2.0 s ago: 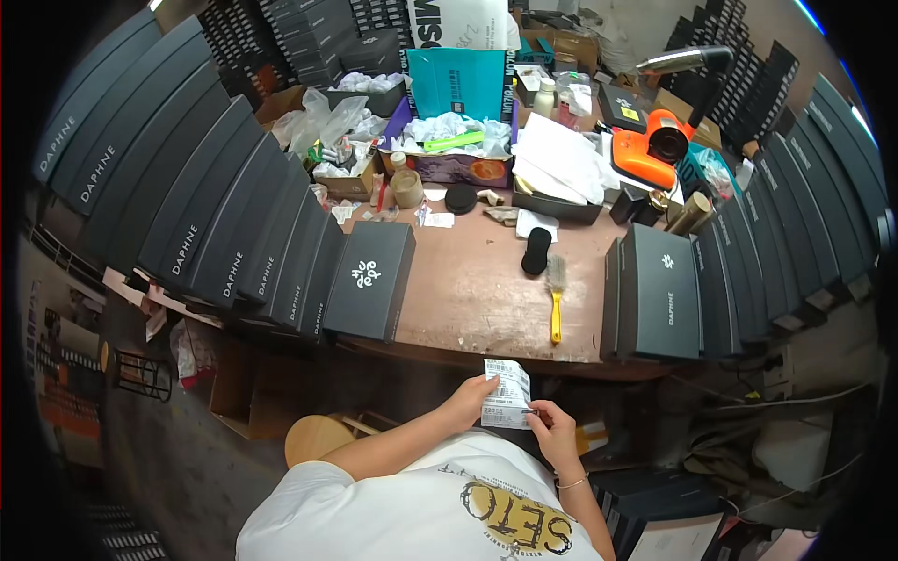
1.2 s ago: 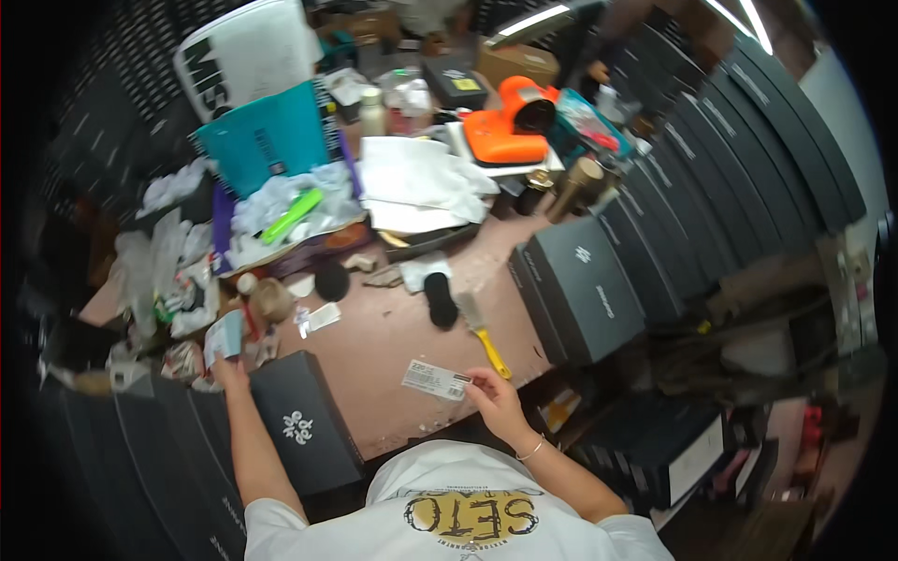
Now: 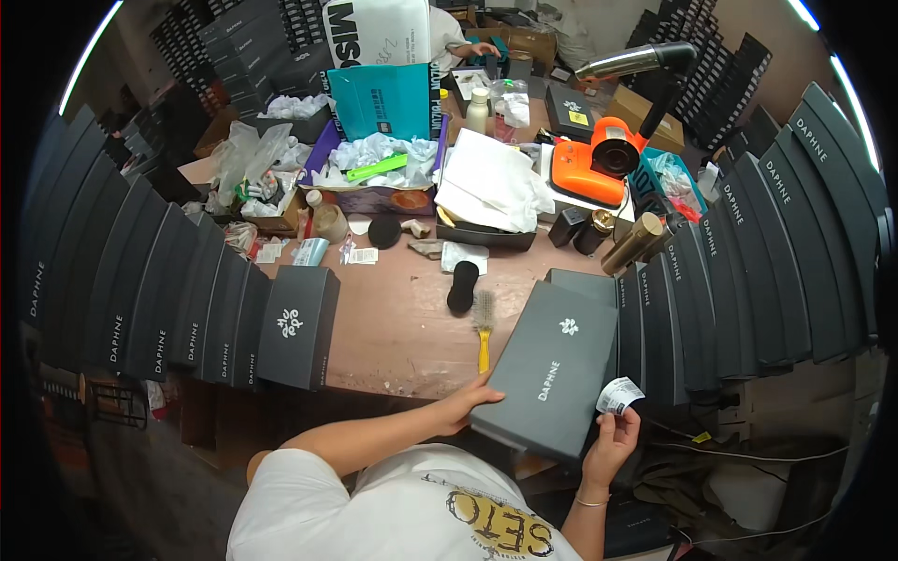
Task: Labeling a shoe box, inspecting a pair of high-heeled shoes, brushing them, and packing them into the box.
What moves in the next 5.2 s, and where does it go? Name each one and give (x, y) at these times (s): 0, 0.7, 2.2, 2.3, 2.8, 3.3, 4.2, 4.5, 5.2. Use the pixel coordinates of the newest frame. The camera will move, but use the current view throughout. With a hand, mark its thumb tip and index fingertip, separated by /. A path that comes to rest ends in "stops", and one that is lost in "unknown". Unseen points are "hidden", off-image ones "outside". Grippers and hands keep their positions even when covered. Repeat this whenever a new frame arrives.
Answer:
white barcode label: (619, 396) (334, 318) (384, 338) (388, 346) (354, 354) (353, 353) (341, 355) (334, 368) (331, 356)
gray Daphne shoe box: (550, 367) (346, 351) (360, 316) (356, 320) (356, 321) (362, 321) stops
left hand: (504, 394)/(506, 373) (323, 327)/(352, 358) (352, 353)/(340, 317) (346, 366)/(333, 325) (338, 393)/(331, 325) (340, 375)/(332, 325) (343, 378)/(328, 323) (345, 385)/(327, 327) (347, 387)/(326, 330)
right hand: (606, 415)/(615, 407) (360, 320)/(360, 312) (399, 316)/(405, 314) (401, 323)/(409, 321) (366, 337)/(376, 333) (364, 337)/(375, 330) (347, 361)/(348, 344) (322, 400)/(316, 378) (332, 364)/(331, 341)

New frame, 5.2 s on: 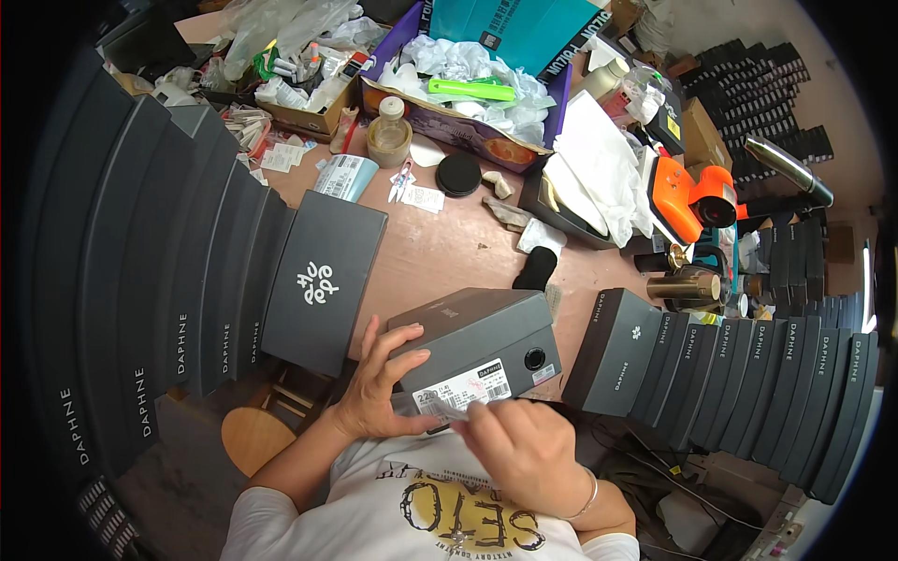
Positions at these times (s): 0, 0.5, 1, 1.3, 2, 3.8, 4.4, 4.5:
white barcode label: (446, 404) (454, 385) (437, 416) hidden hidden hidden hidden hidden
gray Daphne shoe box: (474, 351) (468, 347) (448, 374) (612, 349) (650, 359) stops
dark box lid with white logo: (323, 283) (323, 283) (323, 283) (323, 283) (324, 281) (341, 315) stops
dark shoe box base: hidden hidden hidden (377, 324) (337, 309) (483, 322) stops
beige high-heeled shoe: hidden hidden hidden hidden hidden (488, 273) (436, 341) (437, 345)
left hand: (438, 421)/(427, 355) (430, 414)/(419, 346) (403, 350)/(446, 351) (583, 390)/(573, 341) (303, 334)/(274, 302) (339, 277)/(347, 246) (412, 286)/(456, 305) (411, 291)/(454, 307)
right hand: (466, 430)/(477, 410) (478, 364)/(515, 331) (498, 397)/(531, 347) (612, 434)/(631, 419) (340, 310)/(360, 287) (511, 298)/(514, 293) (427, 349)/(441, 333) (427, 346)/(440, 332)

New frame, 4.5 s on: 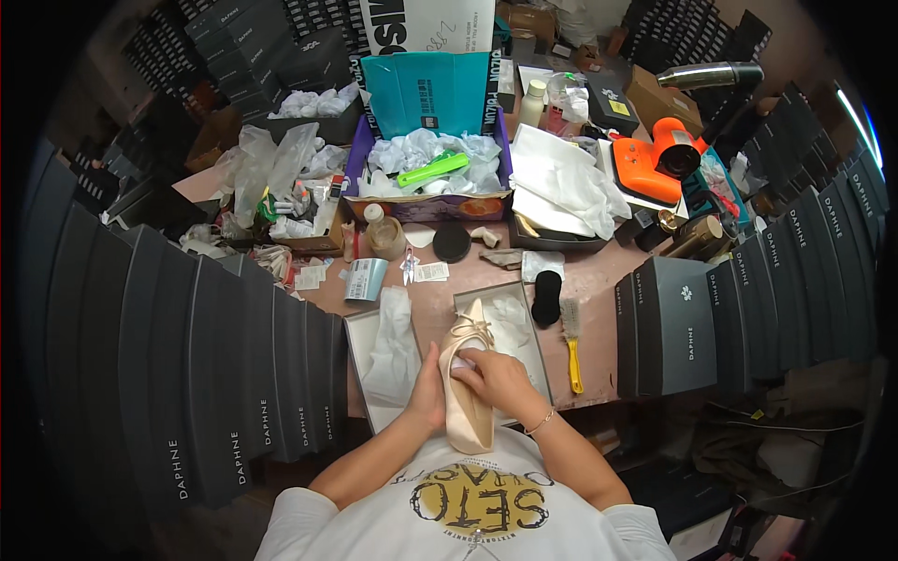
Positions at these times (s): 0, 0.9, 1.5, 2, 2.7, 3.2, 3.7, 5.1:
beige high-heeled shoe: (467, 379) (447, 383) (450, 378) (453, 381) (443, 383) (466, 379) (412, 352) (387, 375)
beige high-heeled shoe: (469, 355) (469, 355) (469, 355) (469, 355) (469, 355) (478, 354) (483, 353) (448, 382)
crumpled white paper stuffing: (466, 356) (493, 318) (493, 318) (493, 318) (472, 337) (459, 354) (411, 331) hidden
white toe pad: hidden hidden (451, 377) (451, 357) (435, 363) hidden hidden hidden
left hand: (431, 343)/(473, 345) (420, 363)/(442, 355) (414, 357)/(449, 350) (428, 366)/(452, 359) (423, 367)/(423, 357) (448, 369)/(446, 355) (405, 353)/(388, 332) (432, 359)/(456, 360)
right hand: (458, 381)/(467, 368) (438, 376)/(440, 367) (475, 394)/(464, 373) (441, 374)/(448, 375) (483, 348)/(476, 333) (458, 359)/(471, 318) (488, 391)/(496, 364) (465, 381)/(467, 377)

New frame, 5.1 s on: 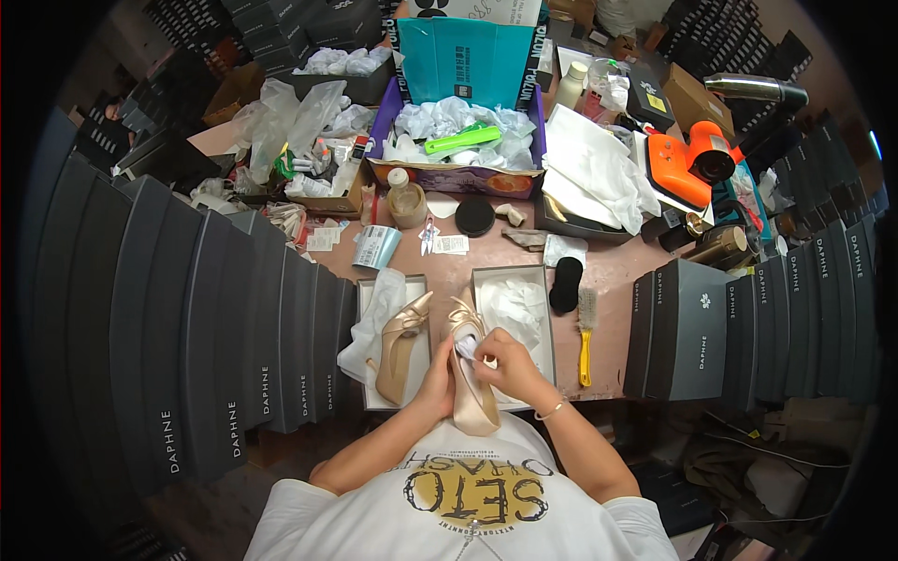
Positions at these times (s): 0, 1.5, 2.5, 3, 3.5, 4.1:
beige high-heeled shoe: (470, 367) (456, 365) (448, 366) (458, 362) (510, 345) (501, 343)
crumpled white paper stuffing: (469, 346) (499, 329) (495, 323) (457, 333) (510, 323) (506, 327)
left hand: (446, 335)/(471, 339) (429, 335)/(464, 337) (421, 336)/(465, 344) (458, 344)/(472, 336) (439, 351)/(421, 329) (396, 345)/(395, 333)
right hand: (479, 363)/(481, 359) (461, 383)/(461, 379) (495, 329)/(503, 318) (465, 342)/(466, 328) (506, 320)/(517, 286) (518, 357)/(522, 342)

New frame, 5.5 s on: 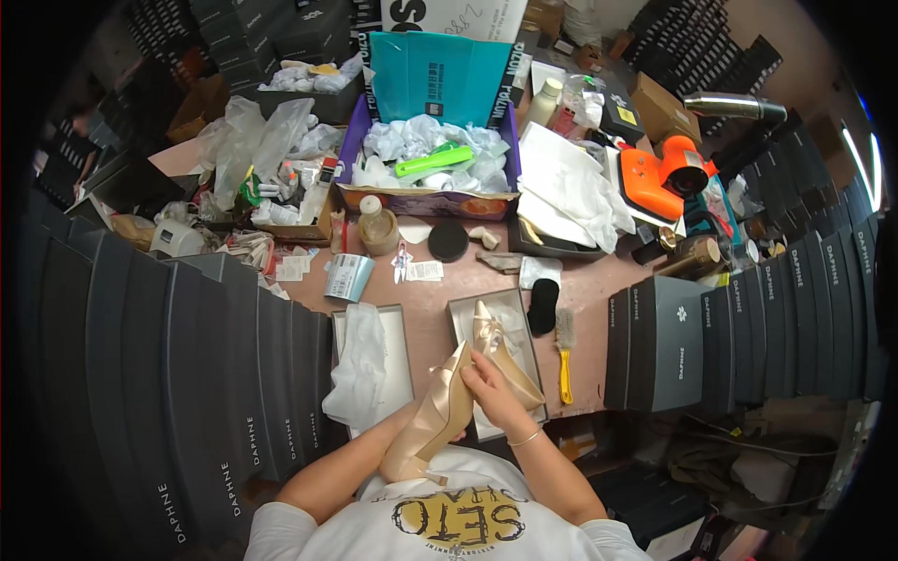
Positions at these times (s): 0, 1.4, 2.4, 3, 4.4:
beige high-heeled shoe: (432, 414) (416, 396) (399, 385) (391, 398) (384, 393)
small tan cleaning rag: (497, 261) (433, 342) (374, 199) (372, 218) (386, 216)
left hand: (443, 398)/(452, 409) (412, 343)/(439, 343) (386, 348)/(410, 340) (377, 352)/(404, 344) (365, 348)/(404, 342)
right hand: (468, 368)/(466, 348) (448, 355)/(444, 334) (385, 214)/(371, 194) (384, 227)/(364, 203) (391, 222)/(378, 199)

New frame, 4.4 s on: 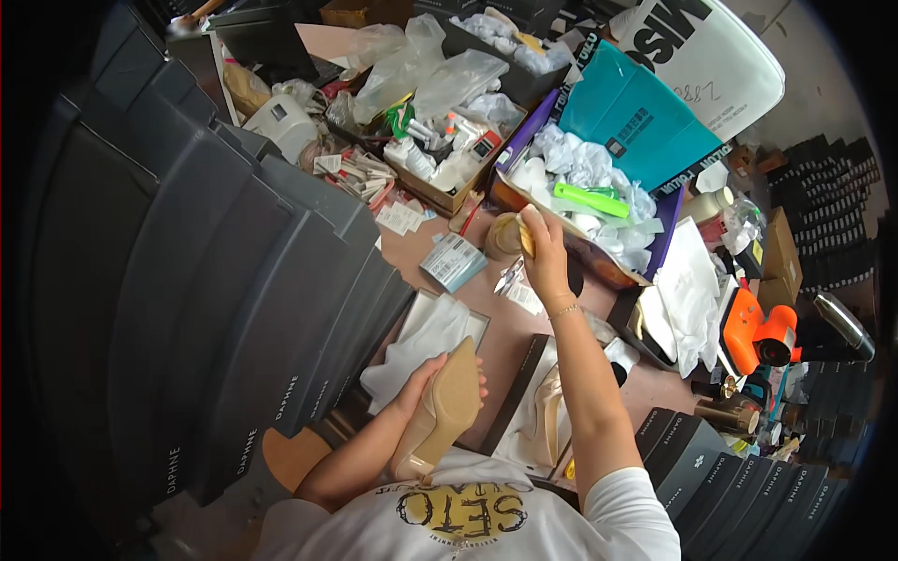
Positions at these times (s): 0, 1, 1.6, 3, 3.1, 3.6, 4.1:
beige high-heeled shoe: (441, 410) (452, 437) (446, 443) (441, 441) (434, 443) (446, 399) (451, 402)
small tan cleaning rag: (528, 236) hidden (483, 386) hidden hidden hidden hidden
left hand: (441, 353)/(478, 363) (473, 386)/(497, 402) (462, 385)/(493, 390) (452, 379)/(489, 391) (452, 378)/(486, 386) (471, 333)/(501, 339) (468, 331)/(496, 340)
right hand: (525, 241)/(527, 213) (475, 423)/(479, 422) (467, 410)/(473, 406) (462, 409)/(468, 403) (461, 410)/(465, 403) (468, 404)/(476, 402) (476, 381)/(481, 376)

